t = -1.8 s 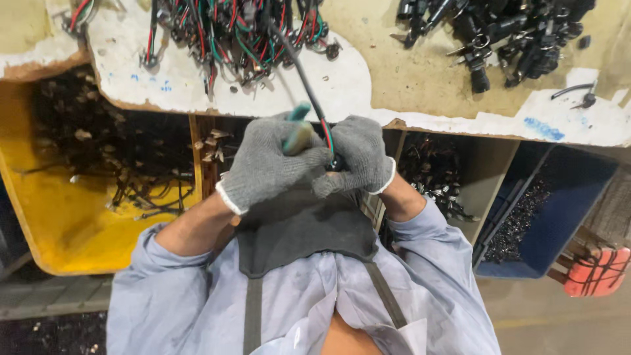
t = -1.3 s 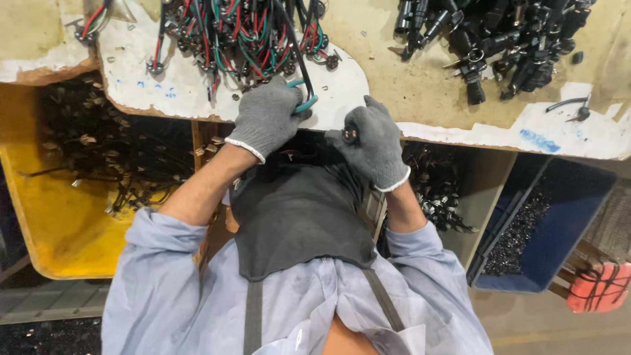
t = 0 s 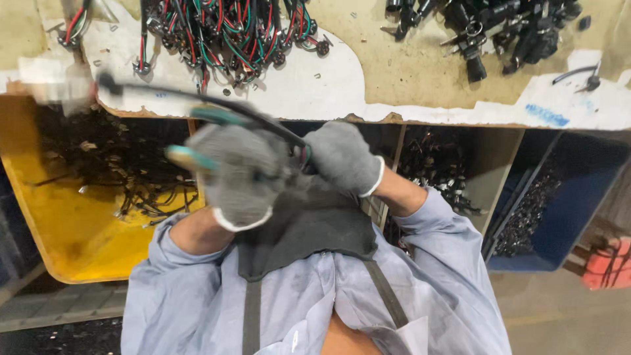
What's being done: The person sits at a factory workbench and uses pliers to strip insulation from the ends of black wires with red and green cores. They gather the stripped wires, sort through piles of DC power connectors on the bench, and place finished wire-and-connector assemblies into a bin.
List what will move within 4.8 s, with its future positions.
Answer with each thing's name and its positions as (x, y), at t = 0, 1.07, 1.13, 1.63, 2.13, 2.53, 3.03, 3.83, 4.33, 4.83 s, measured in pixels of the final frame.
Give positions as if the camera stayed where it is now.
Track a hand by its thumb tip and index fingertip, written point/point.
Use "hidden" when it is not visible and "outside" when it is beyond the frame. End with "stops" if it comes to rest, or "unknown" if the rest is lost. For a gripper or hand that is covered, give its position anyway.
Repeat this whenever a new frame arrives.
teal-handled pliers: (209, 140) (292, 73) (295, 70) (296, 59) (276, 109) (213, 171) (312, 38) (288, 77) (254, 89) (305, 115)
black cable with red and green wires: hidden hidden hidden (298, 5) (308, 80) (284, 92) (290, 152) hidden hidden hidden
black cable with red and green wires: hidden hidden hidden hidden hidden hidden hidden (292, 26) (293, 70) (331, 88)
black cylindrical connector: hidden hidden hidden (383, 65) (322, 139) (296, 167) hidden hidden hidden hidden
black cylindrical connector: hidden hidden hidden hidden hidden hidden hidden (429, 36) (347, 132) (347, 149)
left hand: (248, 140)/(259, 143) (303, 92)/(284, 85) (308, 88)/(286, 79) (311, 80)/(291, 64) (312, 132)/(308, 120) (278, 191)/(276, 177) (329, 54)/(317, 42) (306, 99)/(286, 92) (288, 121)/(285, 114) (333, 142)/(331, 135)
right hand: (308, 163)/(313, 153) outside outside (385, 65)/(378, 52) (301, 167)/(311, 124) (295, 168)/(300, 154) (303, 171)/(307, 153) (435, 33)/(423, 17) (340, 129)/(343, 128) (326, 169)/(341, 126)

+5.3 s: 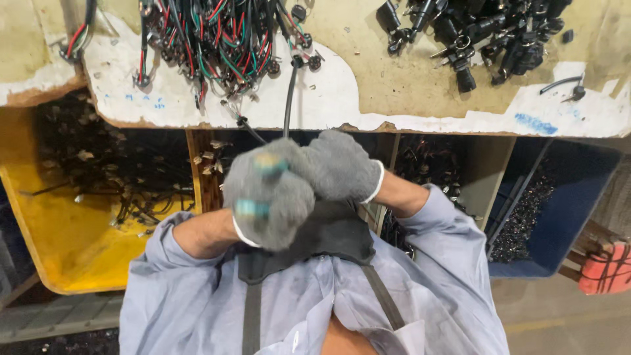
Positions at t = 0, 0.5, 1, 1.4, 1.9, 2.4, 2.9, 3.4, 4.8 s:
teal-handled pliers: (260, 185) (327, 40) (268, 82) (299, 66) (252, 77) (283, 124) (276, 137) (303, 137) outside
black cable with red and green wires: (289, 104) (284, 148) hidden hidden hidden hidden hidden hidden hidden
black cable with red and green wires: hidden hidden hidden hidden (299, 43) (330, 97) (316, 93) (352, 103) hidden
black cylindrical connector: hidden hidden (384, 5) (342, 104) (348, 131) (322, 137) (337, 145) (336, 158) hidden
bunch of black cables with red and green wires: (237, 41) (237, 41) (237, 41) (237, 41) (237, 41) (237, 41) (237, 41) (237, 41) (234, 23)
left hand: (307, 218)/(309, 196) (349, 56)/(327, 56) (286, 90)/(277, 75) (306, 80)/(289, 65) (287, 94)/(290, 62) (299, 137)/(310, 105) (306, 151)/(312, 130) (321, 150)/(331, 124) (291, 0)/outside
right hand: (305, 185)/(311, 167) (305, 182)/(305, 165) outside (326, 97)/(338, 72) (321, 140)/(342, 118) (303, 164)/(316, 138) (310, 158)/(333, 139) (317, 181)/(314, 144) (319, 27)/(330, 12)

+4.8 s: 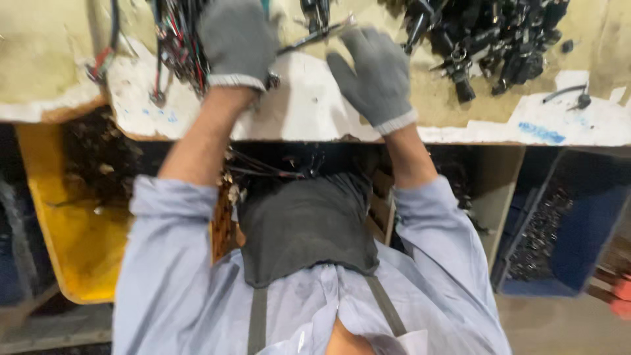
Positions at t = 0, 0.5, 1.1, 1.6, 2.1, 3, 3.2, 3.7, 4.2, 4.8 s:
teal-handled pliers: (264, 8) (270, 39) (278, 78) (200, 78) (284, 95) (228, 118) (281, 141) (198, 181) (314, 101) (311, 114)
black cable with red and green wires: hidden hidden hidden hidden hidden (288, 92) (325, 108) (308, 129) (289, 185) hidden
black cylindrical connector: hidden (370, 6) (489, 97) (511, 77) (421, 57) (332, 153) (319, 165) (303, 187) hidden hidden
black cylindrical connector: hidden hidden hidden hidden hidden (397, 92) (397, 92) (397, 92) (397, 92) (418, 120)
bunch of black cables with red and green wires: (242, 44) (271, 54) (303, 64) stops
heap of black connectors: (493, 39) (493, 39) (493, 39) (485, 45) (428, 33) (415, 48) stops
right hand: (318, 45)/(328, 31) outside (470, 62)/(484, 72) (491, 45)/(498, 53) (405, 39)/(420, 34) (316, 162)/(325, 141) (306, 189)/(308, 151) (301, 187)/(305, 176) (312, 195)/(312, 175) (401, 124)/(416, 103)

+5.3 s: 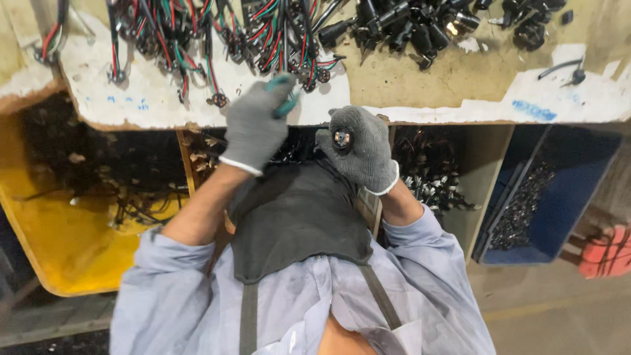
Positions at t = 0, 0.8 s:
teal-handled pliers: (283, 97) (262, 120)
black cable with red and green wires: (285, 49) (295, 81)
black cylindrical connector: (342, 139) (306, 135)
left hand: (290, 101)/(294, 78) (292, 133)/(291, 112)
right hand: (317, 140)/(335, 129) (286, 155)/(293, 121)

